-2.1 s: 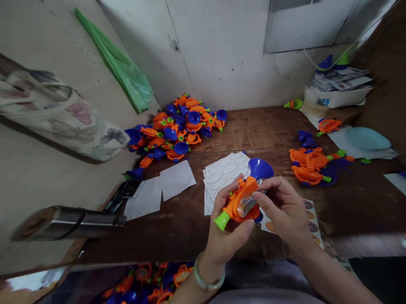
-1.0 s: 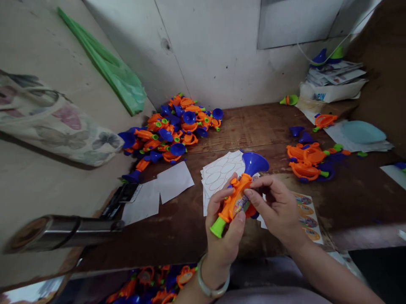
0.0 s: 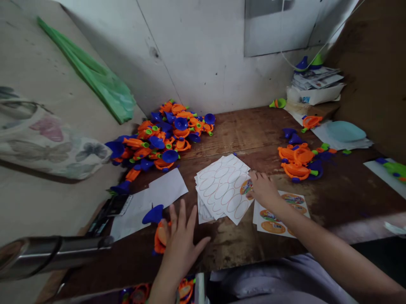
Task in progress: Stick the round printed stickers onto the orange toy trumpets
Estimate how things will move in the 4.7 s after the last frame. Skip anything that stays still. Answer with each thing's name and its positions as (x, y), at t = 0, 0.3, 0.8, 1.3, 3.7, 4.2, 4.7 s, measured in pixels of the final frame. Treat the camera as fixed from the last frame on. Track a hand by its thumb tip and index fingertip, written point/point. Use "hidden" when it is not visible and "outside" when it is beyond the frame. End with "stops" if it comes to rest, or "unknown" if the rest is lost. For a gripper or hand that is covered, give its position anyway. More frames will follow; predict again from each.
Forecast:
orange toy trumpet with blue bell: hidden hidden hidden hidden (177, 138) (233, 187) (247, 201)
white sheet with a few oval stickers: (235, 193) (236, 195) (236, 220) (245, 222) (234, 173) stops
orange oval sticker: (251, 193) (249, 201) (252, 215) (258, 232) hidden (261, 145) (272, 171)
colourful oval picture sticker: (246, 187) (243, 192) (242, 212) (249, 218) (291, 160) (279, 143) (311, 134)
left hand: (200, 231)/(198, 207) (227, 191)/(222, 174) (234, 186)/(231, 183) (230, 181)/(222, 179) (184, 139)/(182, 143) (254, 193)/(244, 184) (248, 199)/(236, 180)
right hand: (251, 192)/(247, 179) (250, 187)/(246, 175) (256, 204)/(241, 203) (262, 218)/(254, 230) (276, 183)/(283, 170) (265, 178)/(289, 152) (277, 177)/(324, 145)

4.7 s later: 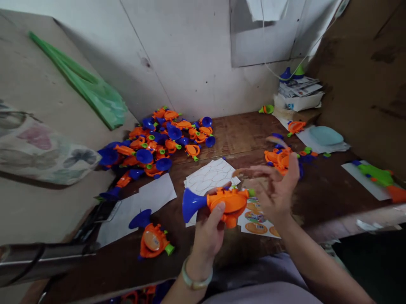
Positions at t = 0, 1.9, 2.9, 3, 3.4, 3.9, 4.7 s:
orange toy trumpet with blue bell: (226, 203) (215, 189) (211, 191) (208, 195) (196, 198) (191, 200) (197, 198)
orange oval sticker: (243, 175) (232, 205) hidden hidden hidden hidden hidden
colourful oval picture sticker: (277, 141) (270, 160) (248, 162) (231, 174) (222, 205) stops
left hand: (225, 201)/(218, 183) (231, 213)/(224, 199) (238, 213)/(218, 184) (231, 208)/(216, 186) (226, 219)/(214, 190) (228, 219)/(216, 191) (221, 213)/(215, 193)
right hand: (252, 180)/(288, 151) (241, 195)/(247, 173) (232, 207)/(252, 167) (230, 220)/(242, 174) (229, 196)/(232, 195) (227, 198)/(229, 197) (226, 196)/(226, 196)

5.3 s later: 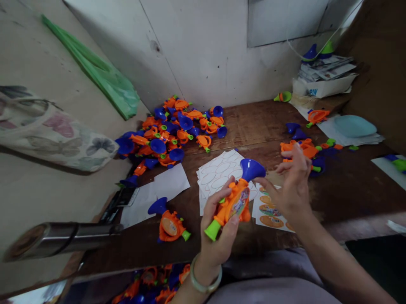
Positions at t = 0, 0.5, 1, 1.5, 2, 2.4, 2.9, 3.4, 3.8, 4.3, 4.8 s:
orange toy trumpet with blue bell: (233, 203) (187, 218) (190, 222) stops
orange toy trumpet with blue bell: (204, 141) (204, 141) (204, 141) (204, 141) (204, 141) (204, 141) (204, 141) (204, 141) (204, 141) (203, 139) (213, 144)
white sheet of printed oval stickers: (275, 209) (281, 208) (286, 203) (257, 203) (258, 199) (257, 196) (253, 210) (247, 196) (257, 181) (231, 179) (231, 179)
orange oval sticker: hidden hidden hidden (247, 213) hidden hidden hidden (252, 209) (247, 223) (240, 240) (258, 165)
colourful oval picture sticker: hidden hidden hidden (236, 215) hidden hidden hidden hidden (245, 191) (232, 220) (282, 155)
orange oval sticker: hidden hidden hidden (275, 218) hidden hidden hidden hidden hidden (245, 208) (245, 208)
colourful oval picture sticker: hidden hidden hidden (260, 216) hidden hidden hidden hidden hidden (236, 204) (236, 204)
left hand: (232, 211)/(228, 192) (212, 230)/(216, 204) (235, 188)/(237, 182) (244, 199)/(237, 184) (242, 206)/(244, 203) (249, 209)/(250, 209) (244, 199)/(239, 205) (241, 193)/(231, 201) (241, 179)/(235, 186) (213, 143)/(208, 141) (218, 144)/(215, 144)
right hand: (258, 179)/(279, 151) (291, 227)/(277, 218) (301, 218)/(284, 210) (281, 202)/(274, 184) (285, 195)/(272, 196) (260, 201)/(254, 194) (260, 221)/(244, 220) (254, 198)/(248, 177) (260, 201)/(247, 200) (247, 231)/(248, 219) (267, 189)/(287, 162)

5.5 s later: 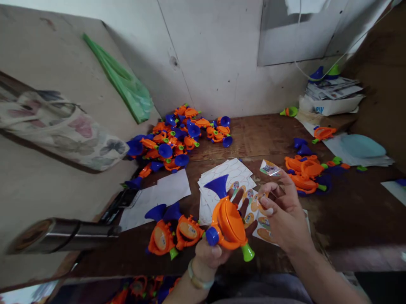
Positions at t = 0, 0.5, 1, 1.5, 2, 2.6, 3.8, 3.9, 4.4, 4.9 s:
orange toy trumpet with blue bell: (228, 222) (240, 206) (246, 207) (248, 205) (249, 205) (248, 208) (264, 200) (280, 186) (244, 203) (248, 203)
orange oval sticker: (264, 201) (257, 250) (255, 217) (255, 214) (255, 214) (252, 215) (251, 207) (268, 193) hidden hidden
colourful oval picture sticker: (271, 169) (253, 188) (277, 177) (278, 177) (278, 177) (281, 180) (273, 172) (300, 164) (256, 213) (258, 209)
right hand: (259, 197)/(276, 172) (251, 253)/(255, 202) (256, 210)/(283, 183) (258, 207)/(283, 183) (258, 207)/(283, 182) (260, 206)/(290, 186) (267, 192)/(281, 174) (270, 193)/(295, 175) (258, 206)/(264, 206) (250, 210)/(263, 202)

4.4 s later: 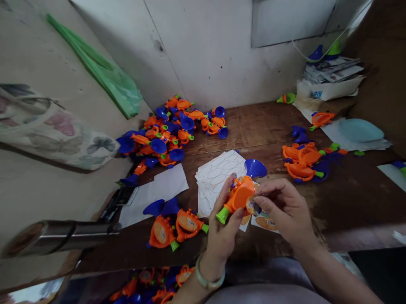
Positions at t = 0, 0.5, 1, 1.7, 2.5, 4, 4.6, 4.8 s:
orange toy trumpet with blue bell: (240, 195) (242, 195) (239, 194) (239, 200) (172, 211) stops
white sheet of printed oval stickers: (225, 187) (225, 187) (225, 187) (225, 187) (234, 197) (223, 196) (228, 198) (231, 192)
orange oval sticker: hidden hidden hidden hidden (246, 214) (243, 212) (243, 211) (240, 209)
colourful oval picture sticker: hidden hidden hidden hidden (238, 209) hidden (249, 196) (245, 201)
left hand: (242, 209)/(230, 181) (249, 213)/(236, 186) (242, 208)/(235, 187) (242, 214)/(233, 193) (189, 225)/(189, 207) (214, 191)/(212, 181) (227, 191)/(226, 183) (229, 185)/(230, 179)
right hand: (254, 197)/(261, 196) (247, 201)/(259, 192) (246, 200)/(255, 193) (249, 192)/(251, 190) (246, 195)/(245, 179) (254, 206)/(252, 198) (257, 208)/(245, 209) (256, 209)/(243, 215)

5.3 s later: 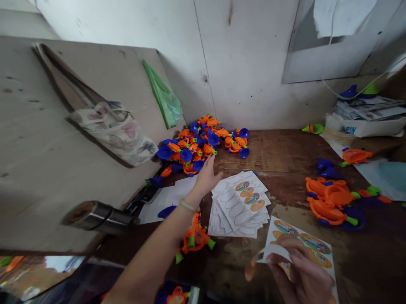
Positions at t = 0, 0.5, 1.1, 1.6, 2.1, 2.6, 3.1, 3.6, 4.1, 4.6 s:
orange toy trumpet with blue bell: (208, 150) (213, 153) (252, 240) (250, 230) (252, 225) (255, 229) (257, 227) (258, 232) (255, 231) (257, 219)
orange oval sticker: (251, 269) (256, 252) (262, 182) (272, 183) (271, 225) (264, 231) (264, 230) (261, 234) (257, 230) (257, 223)
colourful oval picture sticker: (275, 253) (279, 229) (283, 202) (303, 186) (325, 182) (317, 185) (313, 187) (318, 178) (331, 180) (303, 178)
left hand: (222, 174)/(215, 156) (223, 154)/(221, 151) (245, 219)/(248, 219) (247, 247)/(233, 204) (254, 251)/(241, 207) (264, 255)/(249, 213) (259, 239)/(250, 213) (259, 244)/(254, 221) (251, 239)/(242, 214) (254, 225)/(251, 211)
right hand: (275, 258)/(273, 262) (275, 248)/(295, 231) (241, 238)/(264, 202) (267, 216)/(302, 190) (275, 225)/(326, 197) (267, 230)/(320, 203) (266, 231)/(318, 203) (276, 219)/(310, 193) (276, 211)/(326, 189) (276, 214)/(311, 190)

